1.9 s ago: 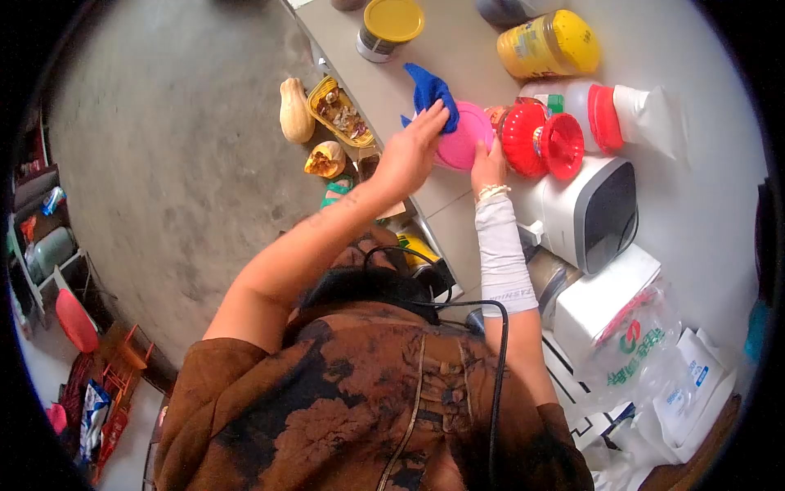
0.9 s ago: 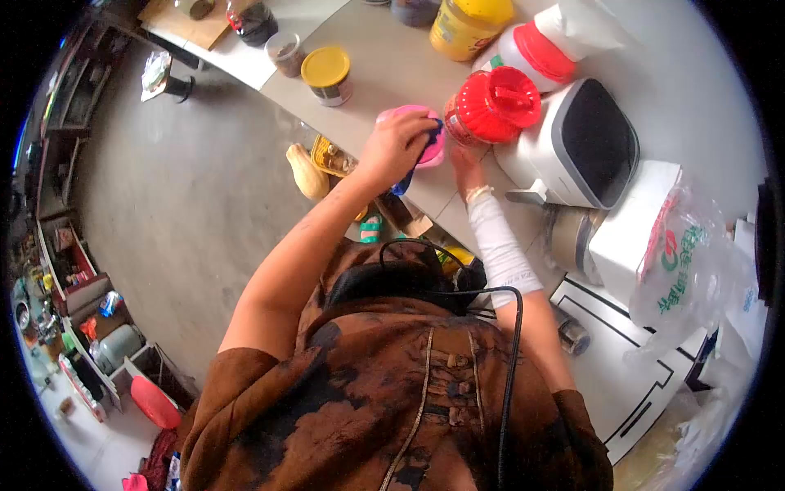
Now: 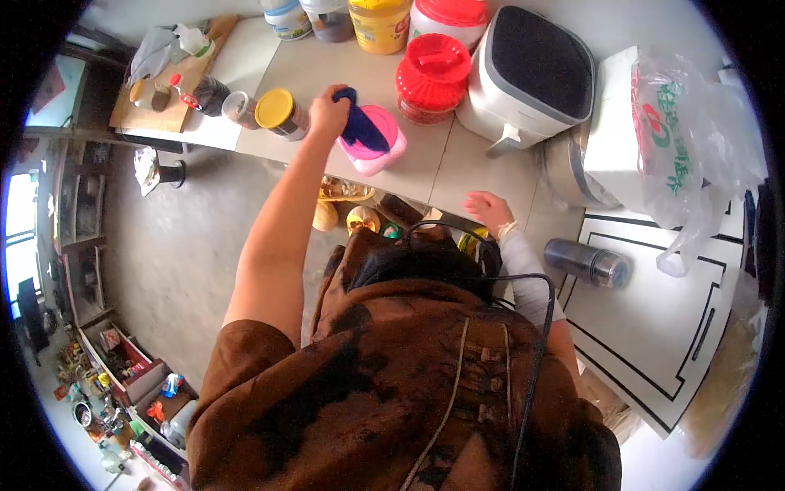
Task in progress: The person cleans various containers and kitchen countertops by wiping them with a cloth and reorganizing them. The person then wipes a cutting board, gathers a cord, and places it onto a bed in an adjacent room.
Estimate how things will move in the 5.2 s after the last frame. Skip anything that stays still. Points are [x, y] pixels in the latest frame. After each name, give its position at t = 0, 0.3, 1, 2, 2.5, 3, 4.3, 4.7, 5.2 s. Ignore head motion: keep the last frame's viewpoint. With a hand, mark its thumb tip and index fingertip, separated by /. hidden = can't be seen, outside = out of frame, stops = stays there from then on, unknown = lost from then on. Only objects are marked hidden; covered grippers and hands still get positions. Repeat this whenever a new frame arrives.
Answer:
blue cloth: [359, 125] [388, 120] [369, 120] [350, 124] [319, 148] [307, 95] [275, 111] [320, 68] [198, 126]
pink plastic container: [377, 140] [377, 140] [377, 140] [377, 140] [385, 135] [367, 124] [366, 57] stops
dark can with yellow lid: [281, 113] [281, 113] [281, 113] [281, 113] [281, 113] [281, 113] [306, 80] [344, 38] [335, 47]
left hand: [344, 97]/[346, 83] [397, 132]/[401, 104] [377, 94]/[371, 87] [351, 117]/[346, 99] [383, 161]/[366, 103] [341, 133]/[376, 87] [294, 92]/[301, 51] [332, 53]/[337, 16] [194, 106]/[188, 103]
right hand: [475, 195]/[467, 193] [474, 200]/[469, 196] [493, 225]/[484, 219] [444, 211]/[438, 207] [423, 221]/[420, 218] [457, 220]/[450, 217] [398, 213]/[400, 210] [404, 230]/[405, 226] [382, 198]/[383, 197]

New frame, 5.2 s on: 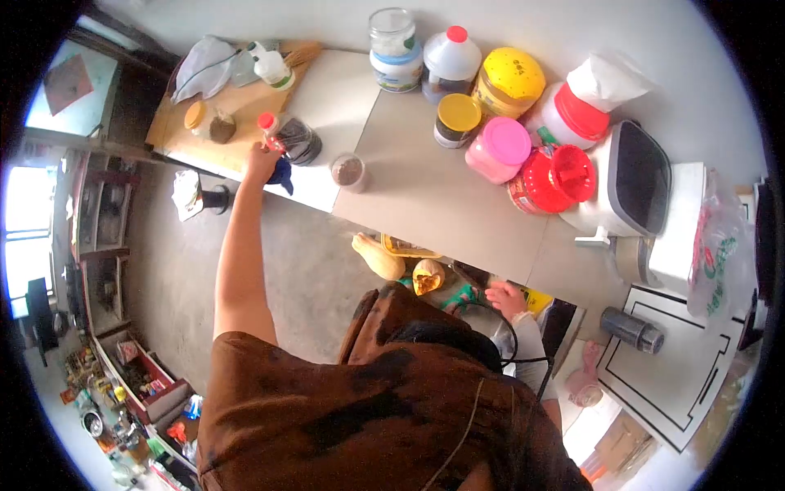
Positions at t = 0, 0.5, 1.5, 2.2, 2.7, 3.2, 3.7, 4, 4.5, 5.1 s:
blue cloth: [281, 174] [293, 159] [449, 140] [331, 228] [355, 196] [413, 117] [419, 143] [417, 152] [346, 211] [336, 220]
dark can with yellow lid: [456, 119] [456, 119] [442, 194] [409, 107] [425, 106] stops
dark sauce bottle with red cap: [293, 139] [302, 133] [457, 113] [458, 122] stops
small clear spice jar: [350, 172] [350, 172] [350, 172] [350, 172] [351, 156] [420, 74] stops
left hand: [278, 151]/[266, 144] [289, 138]/[286, 138] [451, 116]/[447, 114] [343, 206]/[313, 170] [360, 167]/[332, 134] [430, 94]/[399, 45] [422, 116]/[404, 106] [421, 126]/[401, 110] [340, 185]/[338, 182] [334, 198]/[341, 190]
right hand: [495, 284]/[491, 280] [477, 247]/[478, 237] [443, 202]/[449, 160] [404, 111]/[402, 74] [421, 155]/[423, 123] [482, 260]/[488, 246] [484, 294]/[490, 283] [479, 307]/[486, 297] [458, 335]/[467, 326] [318, 224]/[344, 199]

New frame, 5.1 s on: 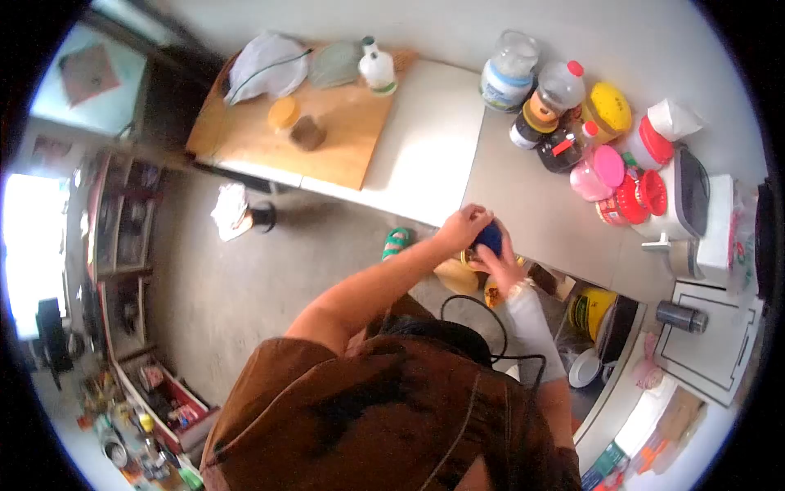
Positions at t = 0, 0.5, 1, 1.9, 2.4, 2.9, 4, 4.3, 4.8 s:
blue cloth: [488, 238] [444, 190] [482, 161] [453, 150] [452, 163] [456, 152] [455, 121] [446, 161] [452, 144]
clear jar with tan lid: [296, 124] [297, 122] [434, 141] [449, 170] [456, 154] [440, 171] [446, 155] [456, 150] [447, 169]
left hand: [486, 216]/[482, 208] [308, 122]/[269, 101] [439, 153]/[425, 103] [448, 155]/[462, 130] [443, 171]/[474, 142] [449, 155]/[466, 138] [457, 125]/[451, 120] [442, 164]/[456, 128] [444, 152]/[457, 133]
right hand: [479, 243]/[494, 217] [445, 185]/[451, 177] [484, 155]/[492, 153] [441, 170]/[472, 147] [444, 166]/[469, 144] [433, 169]/[472, 147] [431, 159]/[459, 143] [434, 164]/[469, 144] [432, 165]/[471, 149]

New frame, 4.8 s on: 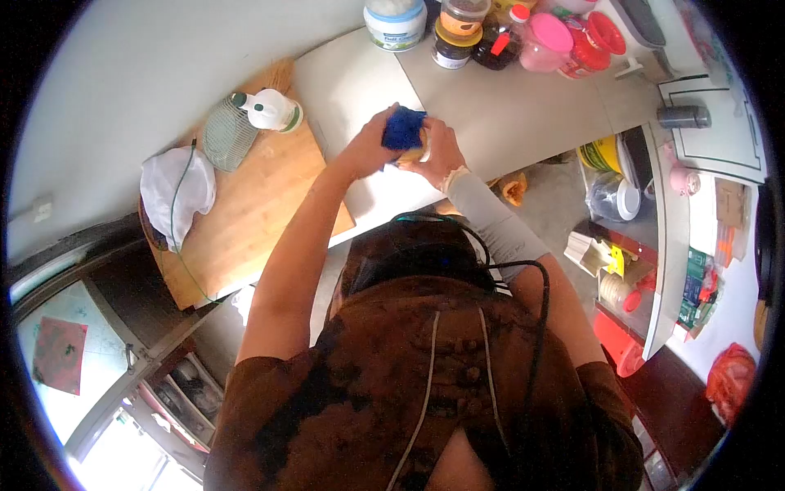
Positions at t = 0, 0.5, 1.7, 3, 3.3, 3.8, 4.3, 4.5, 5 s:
blue cloth: [404, 129] [391, 113] [364, 31] [318, 57] [350, 64] [364, 58] [307, 64] [348, 46] [347, 53]
clear jar with tan lid: [413, 150] [406, 143] hidden [485, 119] [485, 118] [477, 114] stops
left hand: [404, 143]/[399, 113] [411, 126]/[384, 115] [374, 47]/[349, 12] [338, 61]/[324, 54] [357, 80]/[349, 62] [368, 73]/[363, 54] [309, 71]/[301, 68] [359, 48]/[351, 41] [354, 60]/[342, 49]
right hand: [401, 162]/[424, 118] [400, 163]/[413, 119] [457, 168]/[463, 150] [480, 132]/[502, 93] [482, 133]/[504, 94] [476, 127]/[494, 86] stops

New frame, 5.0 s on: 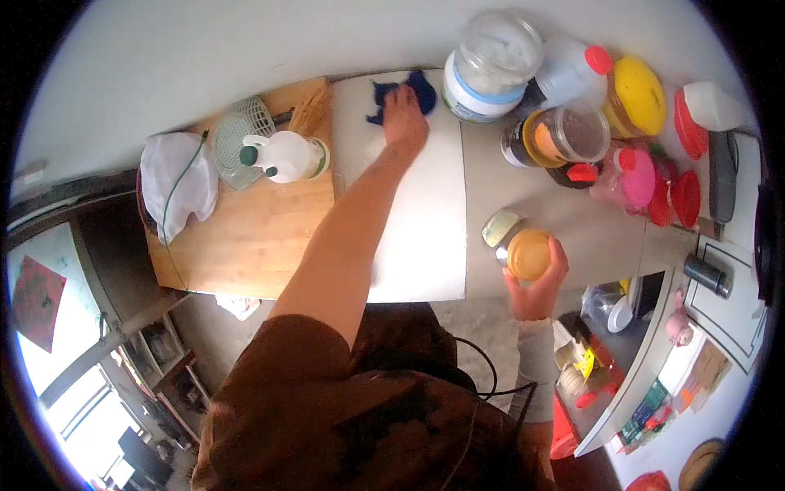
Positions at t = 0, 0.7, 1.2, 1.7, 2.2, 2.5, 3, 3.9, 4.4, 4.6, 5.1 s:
blue cloth: [406, 95] [417, 209] [445, 218] [421, 226] [416, 275] [416, 275] [416, 275] [416, 275] [403, 270] stops
clear jar with tan lid: [520, 248] [519, 247] [521, 248] [494, 221] [402, 103] [412, 109] [389, 69] [395, 79] stops
white bottle with green cap: [288, 157] [288, 157] [288, 157] [288, 157] [288, 157] [302, 153] [410, 165] [487, 142] stops
straw hand brush: [310, 109] [310, 109] [310, 109] [310, 109] [310, 109] [310, 109] [310, 109] [310, 109] [310, 120] [269, 133] [211, 178]
left hand: [411, 106]/[402, 87] [425, 231]/[424, 197] [435, 227]/[448, 207] [414, 251]/[427, 228] [309, 197]/[269, 185] [325, 167]/[278, 137] [425, 184]/[389, 138] [491, 179]/[449, 125] [292, 161]/[280, 147] [275, 163]/[266, 163] [235, 171]/[241, 177]
right hand: [511, 267]/[553, 235] [512, 269]/[552, 237] [513, 270]/[552, 237] [485, 246]/[523, 202] [388, 122]/[408, 71] [403, 132]/[427, 81] [390, 84]/[413, 34] [450, 280]/[449, 260] [418, 290]/[401, 265] stops

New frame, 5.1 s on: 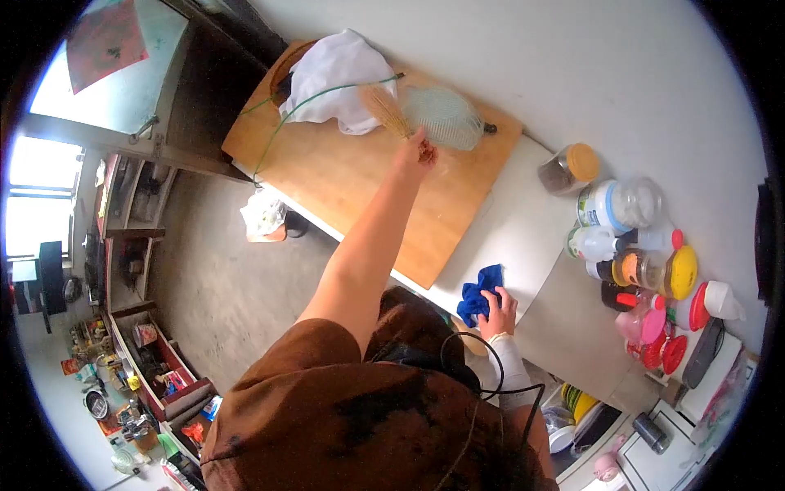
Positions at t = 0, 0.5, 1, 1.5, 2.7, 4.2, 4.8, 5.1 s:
blue cloth: [480, 295] [480, 296] [483, 299] [479, 290] [454, 265] [501, 179] [496, 292] [540, 291]
straw hand brush: [386, 110] [232, 110] [271, 87] [303, 43] hidden hidden hidden hidden
pale green mesh strainer: [443, 118] [304, 83] [317, 81] stops
cleaver with black handle: [488, 128] [488, 128] [488, 128] [488, 128] [434, 99] [415, 89] stops
left hand: [420, 125]/[419, 134] [279, 100]/[285, 100] [300, 105]/[292, 104] [288, 57]/[276, 49] [443, 117]/[453, 105] [498, 198]/[521, 194] [514, 307]/[524, 304] [525, 321]/[544, 314]
right hand: [481, 314]/[484, 290] [483, 314]/[485, 291] [488, 306]/[492, 291] [490, 299]/[496, 285] [463, 271]/[470, 259] [490, 359]/[493, 349] [508, 419]/[512, 410] [492, 442]/[494, 436]

